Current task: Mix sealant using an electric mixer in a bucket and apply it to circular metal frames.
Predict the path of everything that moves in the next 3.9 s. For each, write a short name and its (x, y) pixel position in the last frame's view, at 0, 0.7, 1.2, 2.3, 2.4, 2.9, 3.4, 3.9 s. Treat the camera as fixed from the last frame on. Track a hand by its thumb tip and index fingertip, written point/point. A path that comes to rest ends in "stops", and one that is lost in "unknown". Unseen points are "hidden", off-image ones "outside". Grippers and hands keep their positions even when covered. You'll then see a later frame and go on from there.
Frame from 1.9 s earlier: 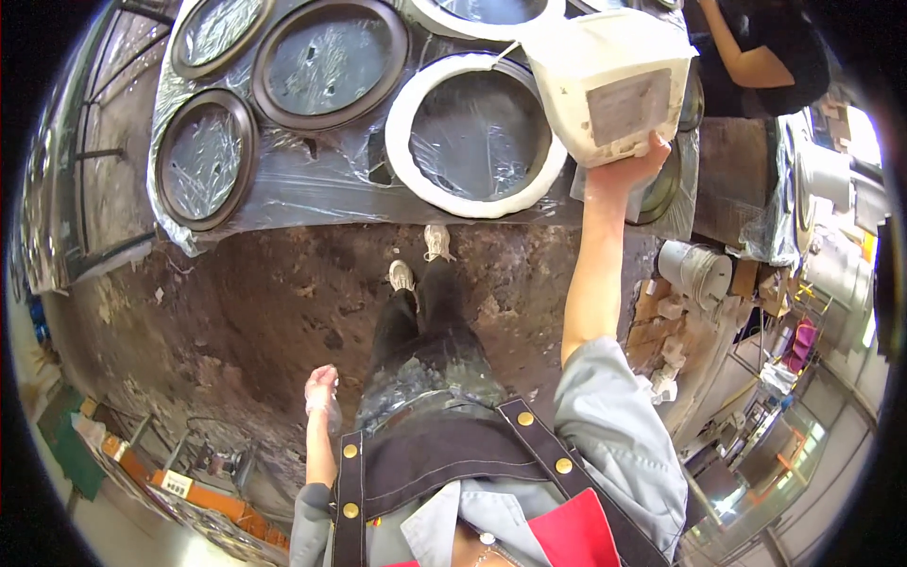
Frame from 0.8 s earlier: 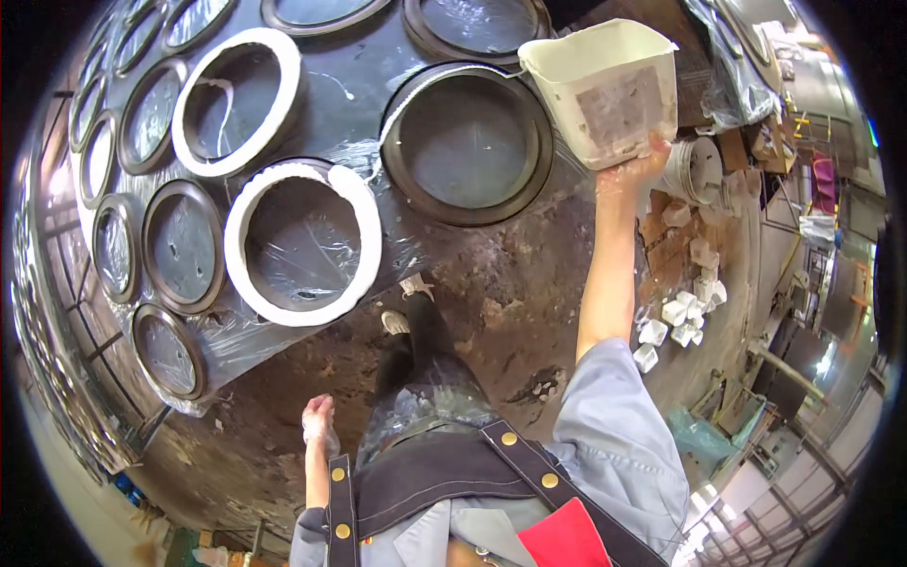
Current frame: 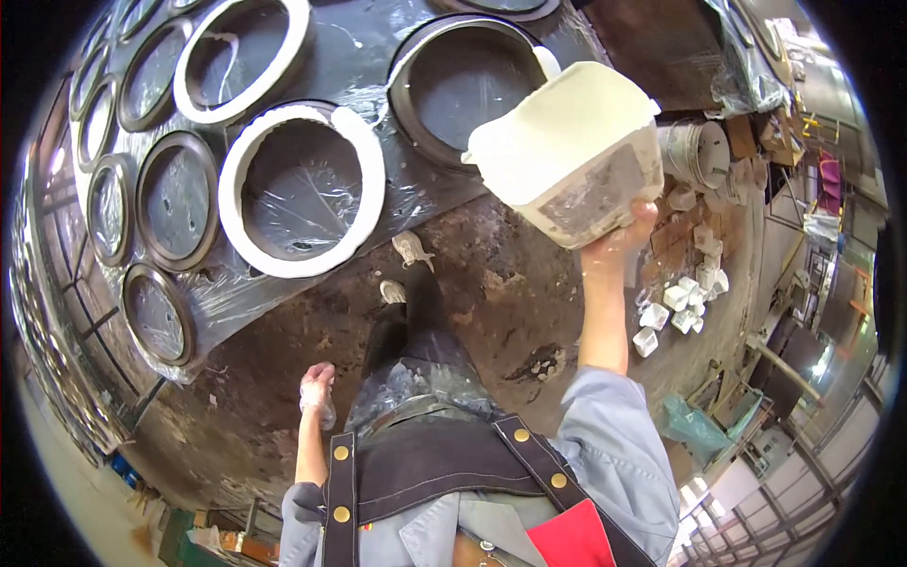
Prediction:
white plastic tub: (570, 153) (556, 27) (578, 41) (139, 151) (138, 149) (147, 123) (176, 93) (226, 105)
left hand: (330, 368)/(329, 365) (330, 376)/(329, 374) (322, 372)/(320, 370) (254, 411)/(258, 409) (256, 411)/(260, 409) (260, 409)/(263, 407) (252, 402)/(256, 401) (245, 396)/(248, 395)
right hand: (646, 202)/(624, 159) (614, 66)/(602, 38) (614, 82)/(599, 60) (148, 161)/(159, 125) (146, 158)/(157, 123) (150, 129)/(167, 97) (177, 109)/(202, 67) (219, 142)/(267, 77)

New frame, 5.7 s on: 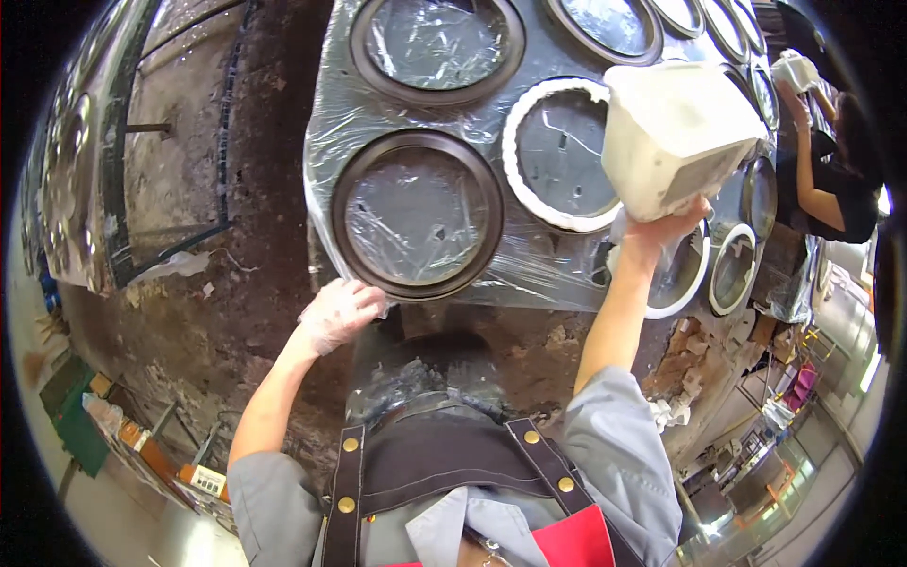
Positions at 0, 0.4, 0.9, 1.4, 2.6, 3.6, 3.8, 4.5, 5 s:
white plastic tub: (677, 139) (499, 158) (511, 165) (583, 242) (428, 316) (556, 249) (553, 205) (538, 28) (555, 138)
left hand: (363, 314)/(376, 307) (297, 291)/(300, 281) (312, 252)/(327, 243) (264, 281)/(264, 271) (231, 276)/(233, 269) (212, 238)/(214, 231) (200, 200)/(203, 193) (208, 76)/(214, 74) (222, 66)/(229, 64)
right hand: (703, 193)/(687, 151) (546, 225)/(545, 177) (539, 240)/(566, 188) (588, 315)/(619, 278) (428, 397)/(470, 348) (536, 293)/(565, 263) (531, 260)/(567, 238) (532, 55)/(568, 66) (527, 170)/(562, 188)

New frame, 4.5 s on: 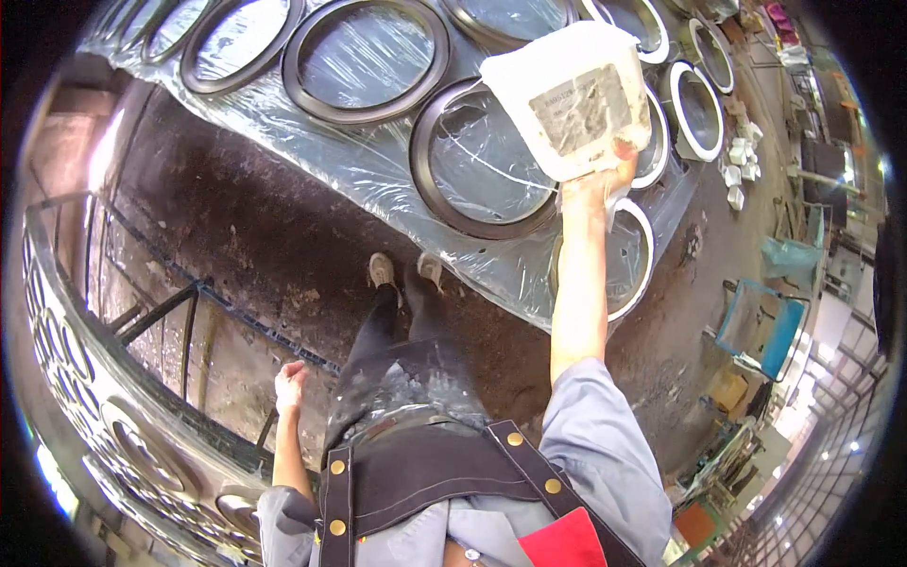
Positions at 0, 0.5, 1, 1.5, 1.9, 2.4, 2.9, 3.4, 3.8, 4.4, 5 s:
white plastic tub: (571, 99) (641, 155) (640, 253) (553, 223) (548, 132) (625, 122) (578, 23) outside outside (643, 73) (553, 31)
left hand: (305, 371)/(302, 364) (301, 354)/(300, 346) (307, 346)/(305, 338) (307, 357)/(304, 349) (302, 365)/(300, 357) (298, 354)/(295, 347) (257, 290)/(257, 284) (225, 230)/(226, 228) (221, 207)/(223, 204) (225, 190)/(225, 192) (212, 204)/(214, 202)
right hand: (621, 141)/(614, 110) (669, 202)/(668, 177) (668, 310)/(670, 268) (611, 279)/(605, 233) (596, 185)/(590, 137) (655, 185)/(647, 134) (627, 68)/(622, 45) outside (654, 16)/(659, 20) (674, 101)/(682, 104) (596, 55)/(604, 58)

